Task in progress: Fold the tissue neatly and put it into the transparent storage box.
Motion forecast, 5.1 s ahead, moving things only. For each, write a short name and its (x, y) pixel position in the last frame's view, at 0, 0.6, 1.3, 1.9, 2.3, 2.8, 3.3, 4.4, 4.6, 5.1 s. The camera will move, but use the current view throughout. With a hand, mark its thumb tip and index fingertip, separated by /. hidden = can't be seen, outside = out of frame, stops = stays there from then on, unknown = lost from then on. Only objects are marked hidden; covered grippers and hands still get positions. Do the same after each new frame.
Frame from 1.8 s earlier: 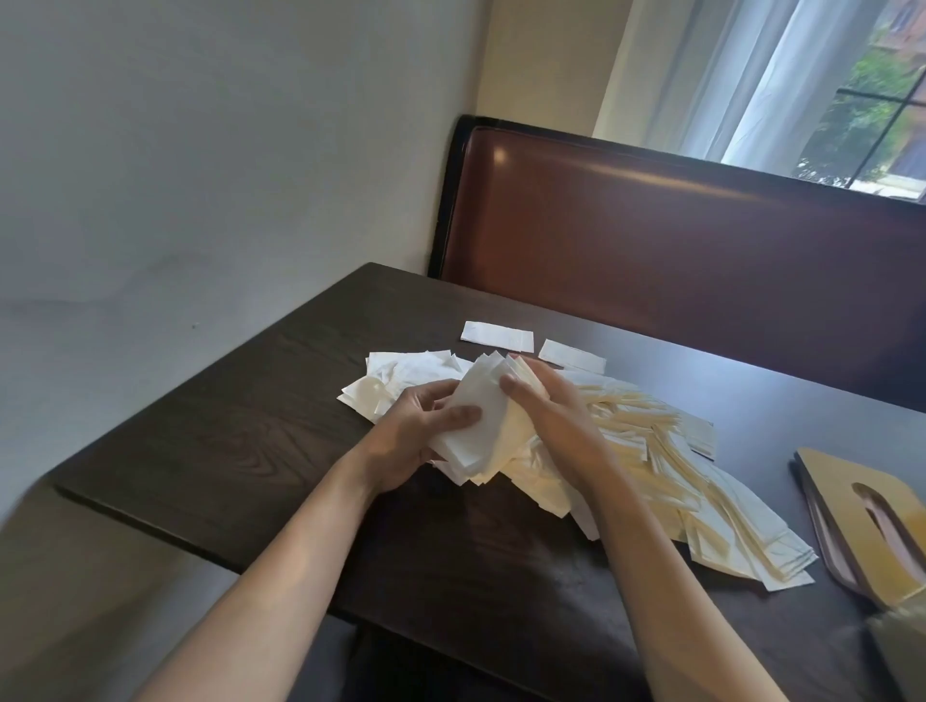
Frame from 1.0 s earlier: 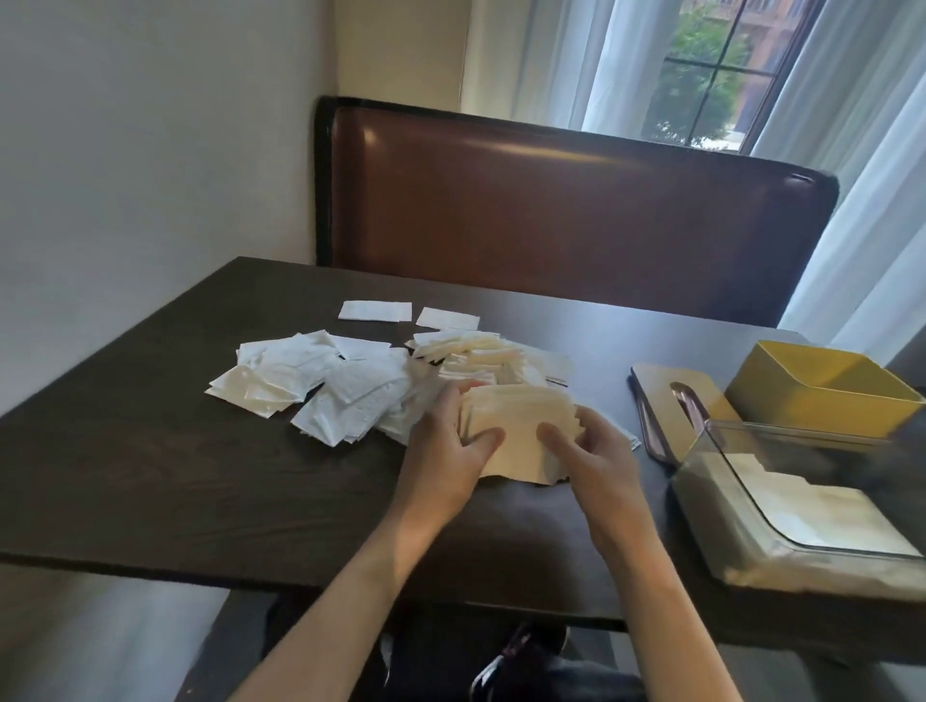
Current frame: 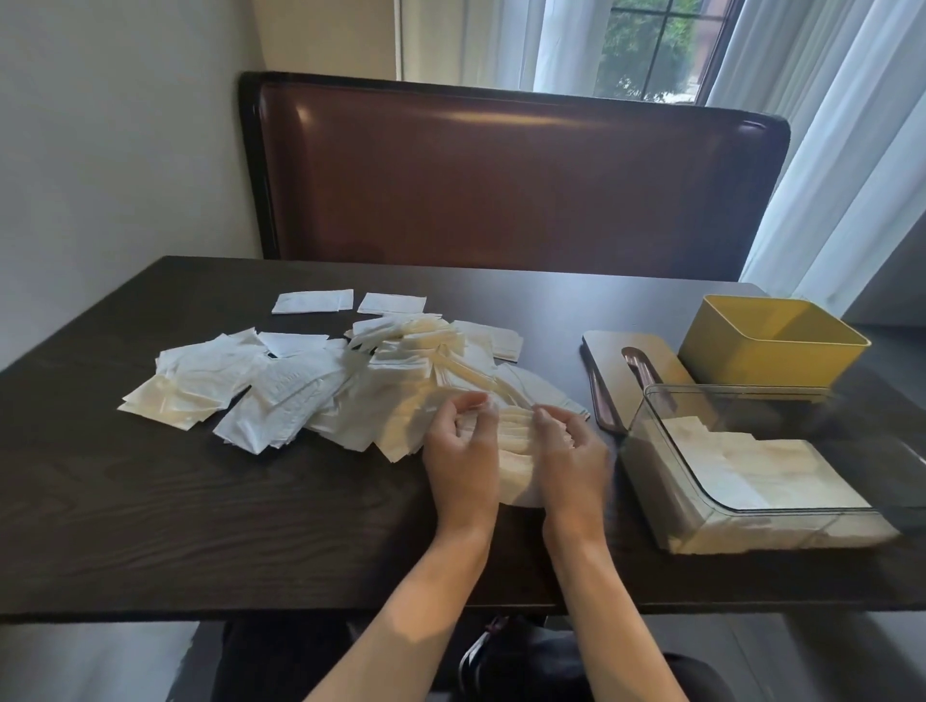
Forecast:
stack of folded white tissues: (515, 456) (518, 461) (522, 460) (521, 462) (522, 459) (528, 460) (636, 408) (791, 362) (823, 379) (781, 455)
left hand: (486, 402)/(490, 394) (476, 402)/(494, 393) (516, 449)/(503, 406) (481, 414)/(497, 402) (490, 411)/(508, 398) (475, 374)/(507, 394) (588, 314)/(620, 372) (738, 348)/(737, 310) (746, 334)/(722, 297) (780, 349)/(759, 365)
right hand: (537, 409)/(528, 406) (550, 404)/(533, 400) (569, 392)/(540, 411) (546, 410)/(547, 414) (543, 411)/(531, 402) (576, 396)/(539, 411) (653, 293)/(647, 319) (755, 345)/(725, 362) (794, 359)/(772, 368) (745, 436)/(742, 455)

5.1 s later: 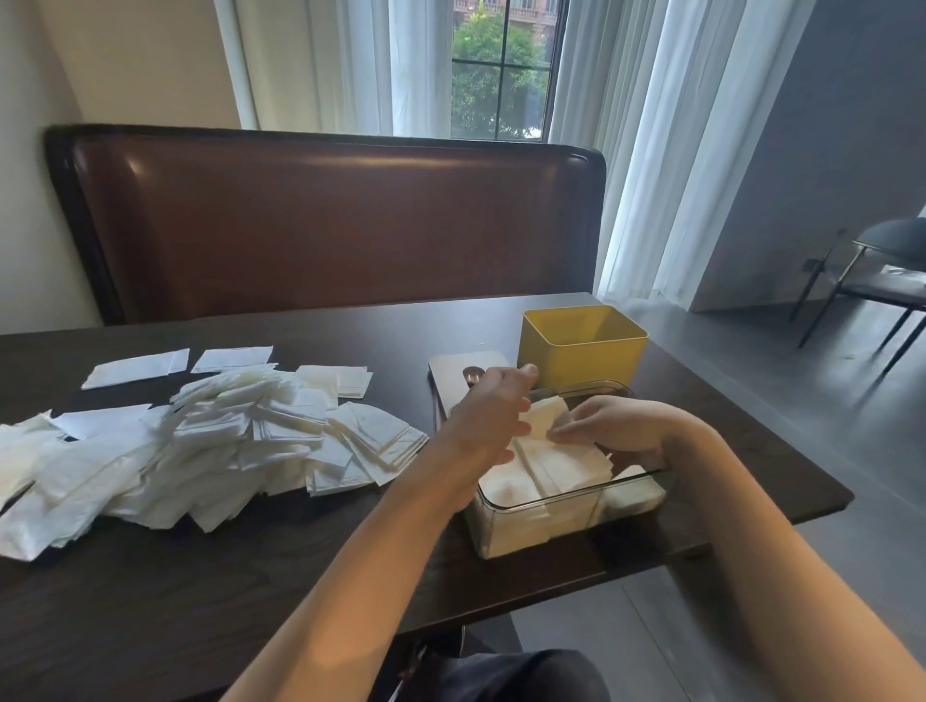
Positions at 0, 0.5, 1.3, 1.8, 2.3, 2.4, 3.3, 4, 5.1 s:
bunch of folded white tissues: (87, 472) (87, 472) (87, 472) (87, 472) (87, 472) (87, 472) (96, 475) (61, 436) (58, 465)
left hand: (531, 359)/(530, 373) (518, 361)/(523, 377) (497, 356)/(509, 373) (448, 338)/(471, 347) (208, 351)/(260, 352) (147, 365)/(205, 367) outside/(13, 410) (6, 410)/(79, 419) outside/(86, 426)
right hand: (543, 435)/(552, 452) (556, 430)/(564, 451) (552, 380)/(566, 416) (517, 350)/(496, 386) (291, 347)/(264, 353) (237, 366)/(214, 378) (80, 459)/(132, 418) (71, 395)/(65, 388) (46, 431)/(38, 398)

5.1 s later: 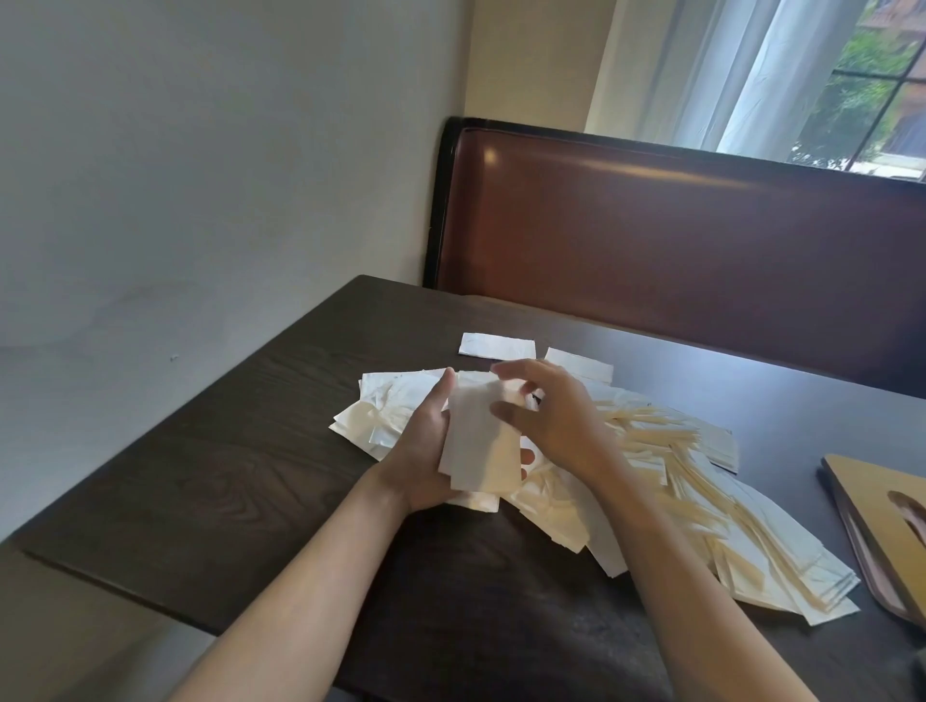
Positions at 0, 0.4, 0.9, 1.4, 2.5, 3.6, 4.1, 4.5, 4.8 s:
bunch of folded white tissues: (483, 434) (484, 440) (489, 421) (497, 432) (531, 445) (569, 521) (562, 530) (558, 583) (543, 562)
left hand: (450, 369)/(512, 408) (450, 371)/(510, 406) (460, 383)/(499, 399) (461, 376)/(511, 407) (520, 454)/(526, 421) (563, 523)/(574, 478) (535, 495)/(539, 490) (504, 461)/(538, 499) (459, 422)/(506, 457)
right hand: (491, 402)/(489, 369) (493, 404)/(493, 396) (507, 380)/(503, 372) (510, 386)/(503, 367) (555, 390)/(543, 377) (600, 511)/(609, 436) (576, 527)/(587, 486) (618, 510)/(572, 515) (544, 575)/(533, 536)

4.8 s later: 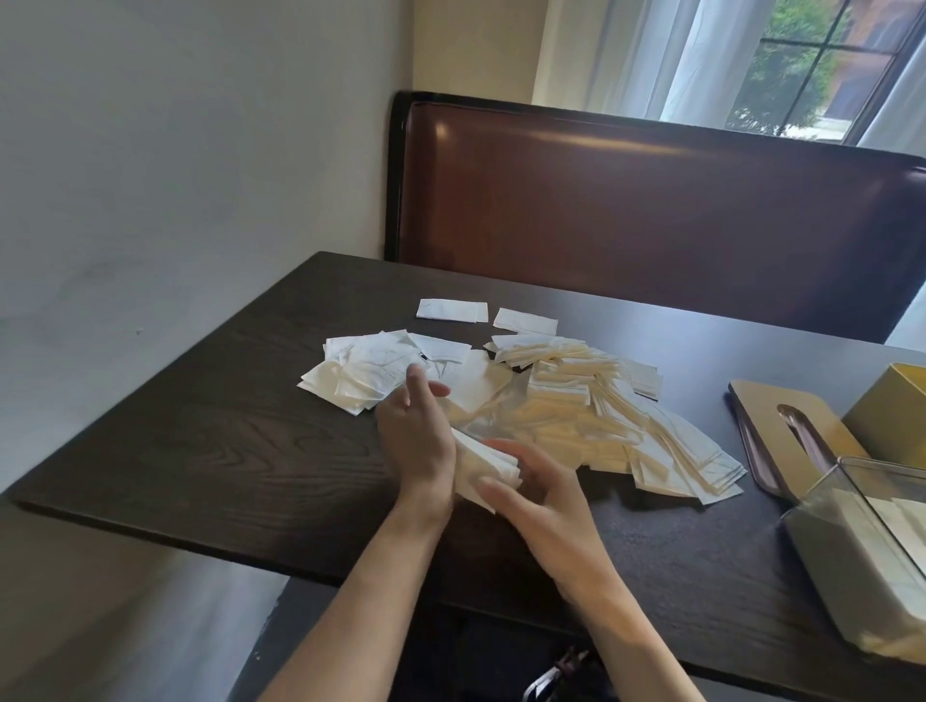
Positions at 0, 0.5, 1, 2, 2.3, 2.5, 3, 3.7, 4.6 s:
bunch of folded white tissues: (483, 469) (493, 463) (496, 463) (425, 377) (397, 345) (389, 346) (387, 353) (369, 346) (366, 351)
folded white tissue: hidden hidden hidden hidden hidden (469, 389) (432, 344) hidden hidden
left hand: (408, 362)/(451, 390) (466, 438)/(479, 427) (468, 414)/(477, 419) (427, 379)/(437, 380) (396, 349)/(417, 342) (387, 344)/(413, 337) (365, 318)/(418, 330) (364, 332)/(397, 334) (365, 332)/(388, 333)
right hand: (480, 473)/(472, 447) (513, 447)/(520, 423) (527, 426)/(517, 422) (476, 337)/(468, 344) (459, 375)/(468, 359) (457, 387)/(477, 352) (418, 329)/(402, 294) (430, 356)/(441, 342) (435, 366)/(455, 360)

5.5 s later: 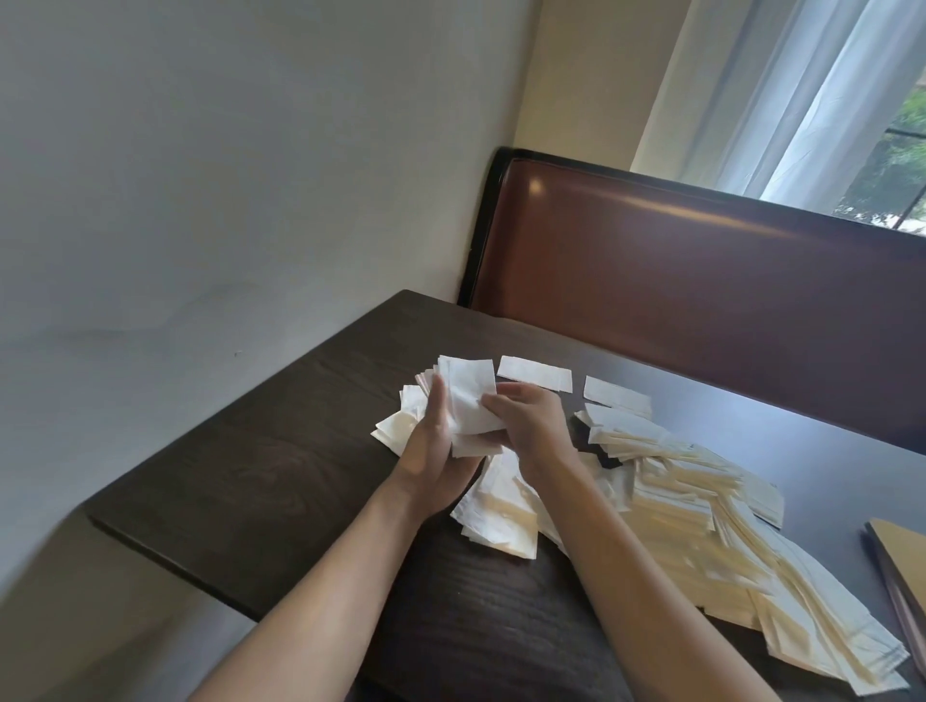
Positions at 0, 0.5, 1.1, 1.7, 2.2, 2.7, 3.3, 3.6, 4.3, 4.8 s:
bunch of folded white tissues: (466, 405) (389, 378) (414, 390) (424, 381) (449, 392) (412, 376) (455, 392) (426, 378) (427, 382) (453, 392)
folded white tissue: hidden (456, 421) (480, 443) (494, 380) (453, 396) hidden hidden hidden hidden hidden
folded white tissue: hidden hidden hidden (467, 450) (467, 450) (467, 437) (464, 392) hidden hidden hidden
folded white tissue: hidden hidden hidden hidden hidden hidden hidden (466, 442) (490, 406) (490, 372)
left hand: (443, 375)/(500, 390) (391, 371)/(407, 363) (411, 384)/(432, 392) (419, 347)/(435, 363) (453, 379)/(475, 388) (412, 362)/(438, 373) (459, 386)/(477, 393) (426, 373)/(451, 375) (430, 377)/(457, 382) (431, 357)/(472, 369)
right hand: (480, 401)/(483, 394) (479, 403)/(490, 392) (501, 421)/(505, 406) (513, 357)/(511, 355) (489, 349)/(480, 342) (476, 425)/(483, 419) (499, 357)/(498, 347) (470, 423)/(490, 421) (505, 384)/(506, 382) (496, 341)/(492, 333)

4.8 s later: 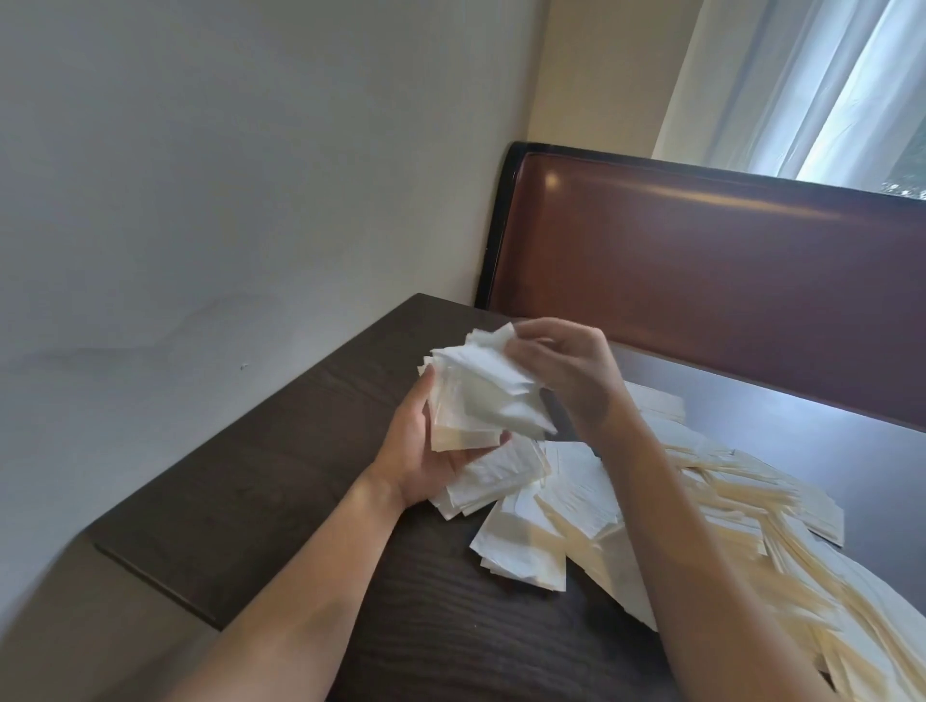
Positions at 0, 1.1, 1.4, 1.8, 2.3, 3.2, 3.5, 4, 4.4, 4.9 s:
bunch of folded white tissues: (466, 401) (477, 416) (449, 388) (421, 382) (417, 382) (472, 395) (473, 392) (476, 396) (483, 404) (458, 392)
folded white tissue: (503, 379) (484, 423) hidden hidden hidden hidden hidden hidden hidden hidden
folded white tissue: hidden hidden (492, 455) (487, 451) (502, 407) (499, 398) (504, 394) (528, 401) (534, 406) (528, 363)
left hand: (441, 364)/(485, 375) (457, 372)/(513, 391) (458, 393)/(469, 388) (429, 382)/(426, 374) (426, 383)/(437, 376) (465, 388)/(478, 378) (461, 386)/(475, 375) (462, 393)/(477, 383) (483, 395)/(497, 391) (453, 380)/(461, 376)
right hand: (509, 345)/(504, 336) (496, 370)/(476, 368) (533, 351)/(519, 340) (496, 439)/(510, 429) (507, 360)/(506, 335) (505, 390)/(506, 359) (511, 382)/(508, 370) (527, 368)/(523, 368) (527, 362)/(516, 365) (548, 327)/(537, 324)

